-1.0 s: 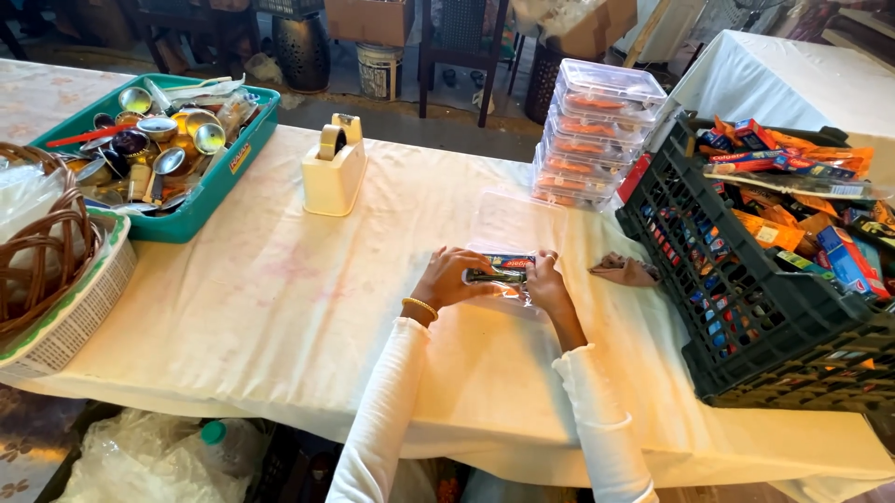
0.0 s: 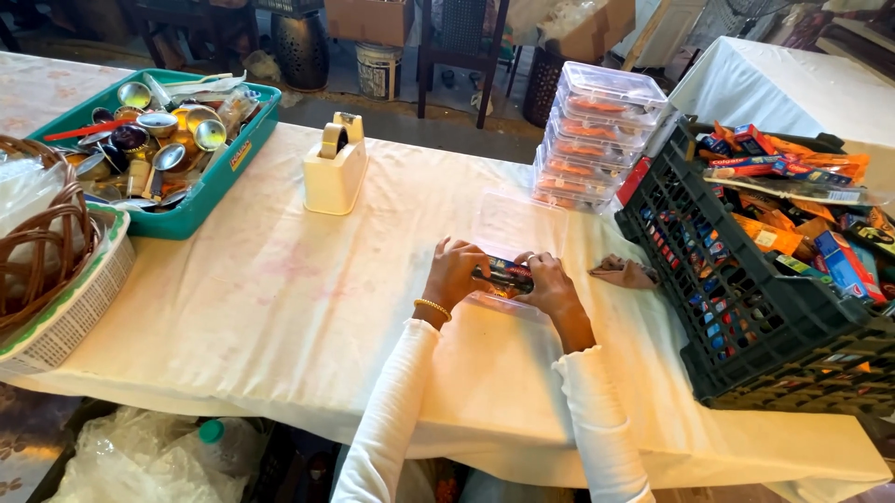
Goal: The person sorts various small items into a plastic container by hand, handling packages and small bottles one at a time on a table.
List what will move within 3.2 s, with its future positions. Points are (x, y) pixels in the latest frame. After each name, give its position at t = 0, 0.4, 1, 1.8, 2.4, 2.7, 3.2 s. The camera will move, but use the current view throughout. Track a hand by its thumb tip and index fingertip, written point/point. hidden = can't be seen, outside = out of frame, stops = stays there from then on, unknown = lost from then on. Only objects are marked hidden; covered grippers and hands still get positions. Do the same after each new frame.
left hand: (491, 286)/(484, 276) (513, 292)/(473, 293) (506, 278)/(476, 285) (463, 252)/(464, 252) (467, 248)/(465, 245) (501, 267)/(498, 260) (509, 284)/(502, 279)
right hand: (514, 300)/(519, 261) (511, 274)/(525, 280) (496, 296)/(514, 295) (527, 267)/(535, 280) (528, 270)/(534, 263) (529, 283)/(532, 272) (522, 288)/(527, 266)

